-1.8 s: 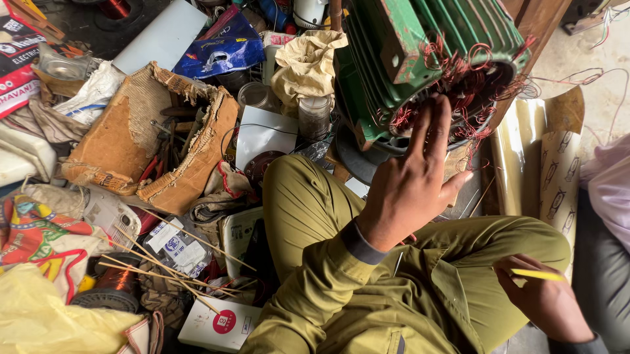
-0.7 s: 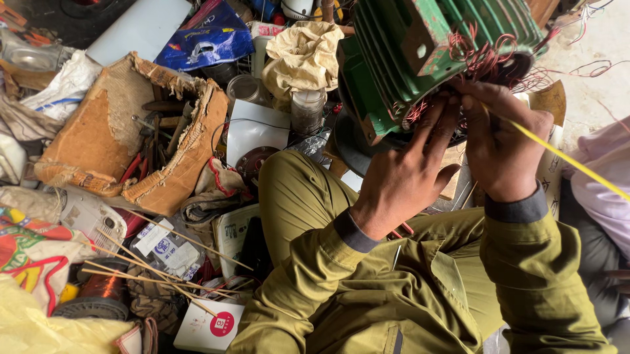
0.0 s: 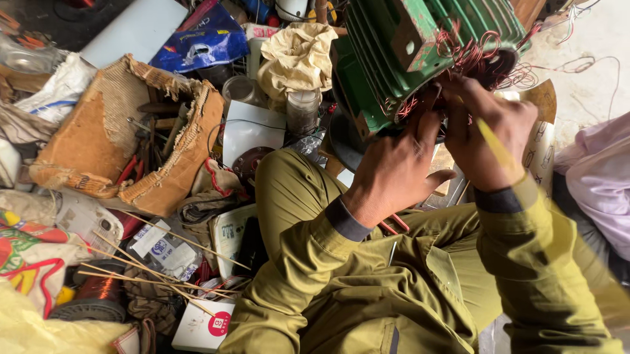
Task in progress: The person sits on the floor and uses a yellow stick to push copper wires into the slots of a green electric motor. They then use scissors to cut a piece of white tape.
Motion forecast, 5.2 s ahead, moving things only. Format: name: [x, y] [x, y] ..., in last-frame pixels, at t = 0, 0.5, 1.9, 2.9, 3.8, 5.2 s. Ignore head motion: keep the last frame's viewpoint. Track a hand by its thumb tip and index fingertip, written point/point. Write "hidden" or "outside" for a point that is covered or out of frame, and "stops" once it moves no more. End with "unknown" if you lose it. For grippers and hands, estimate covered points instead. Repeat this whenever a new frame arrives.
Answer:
long flat yellow stick: [527, 192] [549, 162] [482, 206] [536, 210] [511, 220] [512, 214]
left hand: [452, 176]/[432, 118] [451, 174]/[432, 102] [455, 175]/[430, 94] [449, 174]/[428, 119] [446, 177]/[425, 113] [455, 177]/[433, 108]
right hand: [454, 87]/[442, 82] [445, 81]/[448, 80] [465, 106]/[463, 73] [469, 102]/[486, 89] [461, 108]/[483, 90] [462, 95]/[483, 87]

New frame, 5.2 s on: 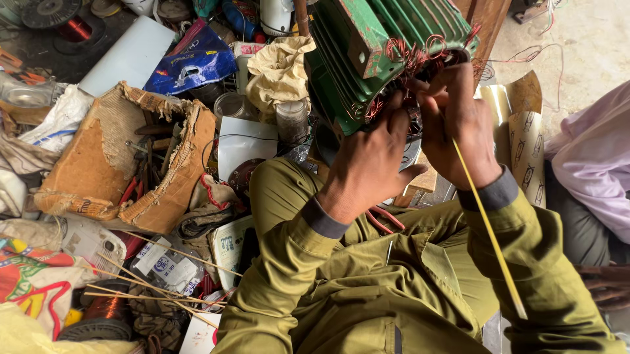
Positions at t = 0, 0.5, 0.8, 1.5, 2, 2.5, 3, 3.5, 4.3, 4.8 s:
long flat yellow stick: [478, 202] [424, 178] [465, 177] [443, 182] [540, 151] [481, 194] [518, 184] [449, 193] [525, 189] [534, 153]
left hand: [427, 171]/[399, 108] [414, 169]/[399, 118] [422, 173]/[404, 103] [415, 174]/[405, 138] [419, 173]/[394, 147] [417, 171]/[399, 146] [416, 170]/[393, 147] [413, 172]/[393, 149] [422, 168]/[402, 147] [415, 167]/[392, 144]
right hand: [424, 94]/[440, 85] [404, 98]/[408, 79] [414, 114]/[410, 85] [419, 126]/[410, 88] [448, 97]/[440, 82] [421, 107]/[408, 87] [426, 92]/[414, 84] [428, 101]/[409, 82] [434, 107]/[419, 89] [442, 88]/[426, 80]

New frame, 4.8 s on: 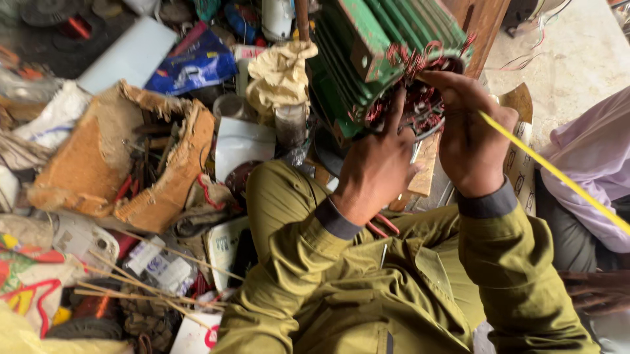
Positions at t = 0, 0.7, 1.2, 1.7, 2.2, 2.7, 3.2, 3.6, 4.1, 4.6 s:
green electric motor with copper windings: [386, 59] [386, 59] [386, 59] [386, 59] [386, 59] [407, 40] [423, 25] [407, 32] [424, 37] [422, 32]
long flat yellow stick: [534, 155] [459, 165] [527, 155] [461, 191] [574, 229] [561, 251] [506, 281] [493, 263] [500, 270] [498, 264]
left hand: [415, 169]/[392, 146] [415, 171]/[395, 154] [423, 171]/[402, 136] [422, 176]/[398, 150] [351, 155]/[336, 145] [379, 62]/outside [544, 16]/outside outside [387, 67]/outside [378, 64]/[356, 5]
right hand: [443, 90]/[428, 82] [413, 90]/[406, 83] [443, 96]/[426, 87] [405, 113]/[400, 93] [531, 199]/[528, 194] [518, 217]/[516, 216] [505, 218]/[507, 214] [502, 218]/[502, 216] [491, 220]/[495, 218] [497, 218]/[502, 210]

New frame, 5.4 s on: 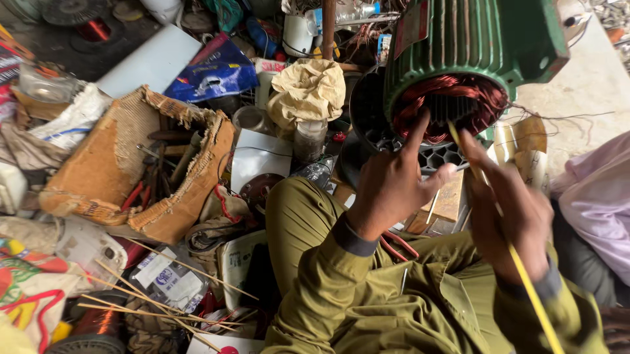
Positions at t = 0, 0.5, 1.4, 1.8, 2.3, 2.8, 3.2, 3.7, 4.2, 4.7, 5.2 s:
long flat yellow stick: [510, 248] [474, 197] [492, 223] [520, 239] [524, 240] [526, 225] [509, 222] [520, 242] [453, 214] [457, 239] [501, 235]
left hand: [453, 163]/[424, 102] [431, 170]/[420, 115] [426, 162]/[416, 115] [419, 145]/[413, 130] [437, 154]/[419, 110] [420, 154]/[414, 109] [413, 161]/[414, 112] [419, 160]/[412, 117] [417, 155]/[424, 119] [424, 147]/[416, 119] [432, 155]/[418, 110]
right hand: [483, 180]/[478, 151] [441, 113]/[449, 99] [449, 136]/[447, 120] [449, 141]/[452, 125] [449, 147]/[444, 134] [442, 124]/[436, 107] [444, 122]/[432, 110] [443, 147]/[442, 136] [440, 116]/[455, 98] [439, 141]/[442, 128] [440, 142]/[438, 122]

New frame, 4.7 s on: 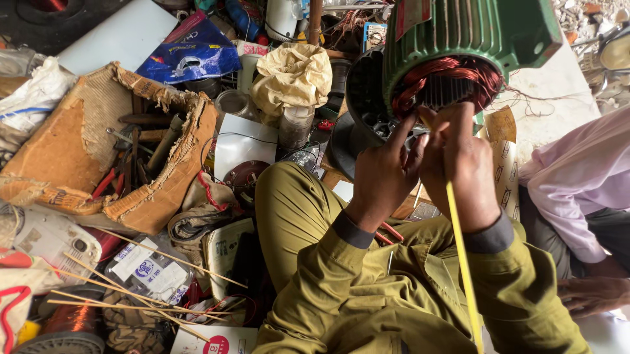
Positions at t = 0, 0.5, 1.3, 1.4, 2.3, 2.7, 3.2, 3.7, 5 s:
long flat yellow stick: [458, 231] [501, 227] [502, 204] [506, 199] [474, 208] [495, 224] [431, 218] [457, 219] [542, 176]
left hand: [425, 140]/[418, 112] [435, 149]/[422, 102] [419, 129]/[412, 104] [417, 128]/[374, 91] [429, 112]/[377, 57] [426, 111]/[383, 54] [427, 107]/[382, 49] [414, 96]/[375, 53] [426, 107]/[383, 46]
right hand: [441, 134]/[447, 121] [442, 136]/[442, 116] [455, 128]/[453, 124] [454, 129]/[451, 124] [444, 128]/[442, 124] [453, 140]/[446, 119] [438, 126]/[441, 119] [431, 133]/[437, 120] [495, 131]/[497, 123]

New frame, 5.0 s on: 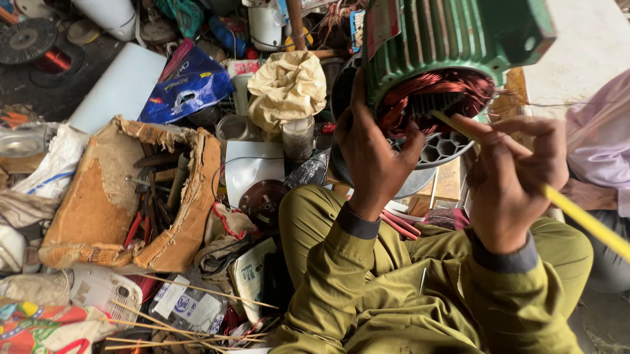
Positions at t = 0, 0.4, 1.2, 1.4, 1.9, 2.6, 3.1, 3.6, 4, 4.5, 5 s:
long flat yellow stick: [546, 191] [500, 239] [457, 204] [460, 207] [546, 228] [498, 240] [500, 233] [549, 241] [553, 234] [550, 221] [569, 232]
left hand: [414, 123]/[356, 72] [425, 117]/[351, 80] [408, 123]/[346, 93] [409, 124]/[343, 91] [424, 133]/[349, 77] [426, 122]/[349, 79] [434, 119]/[339, 103] [417, 122]/[349, 107] [417, 124]/[356, 108] [419, 126]/[369, 111] [423, 124]/[383, 116]
right hand: [490, 144]/[491, 135] [428, 122]/[425, 107] [427, 100]/[431, 87] [431, 104]/[432, 89] [447, 124]/[431, 110] [423, 119]/[420, 105] [430, 126]/[421, 119] [452, 131]/[438, 114] [446, 131]/[431, 116] [439, 135]/[428, 133] [450, 134]/[445, 128]

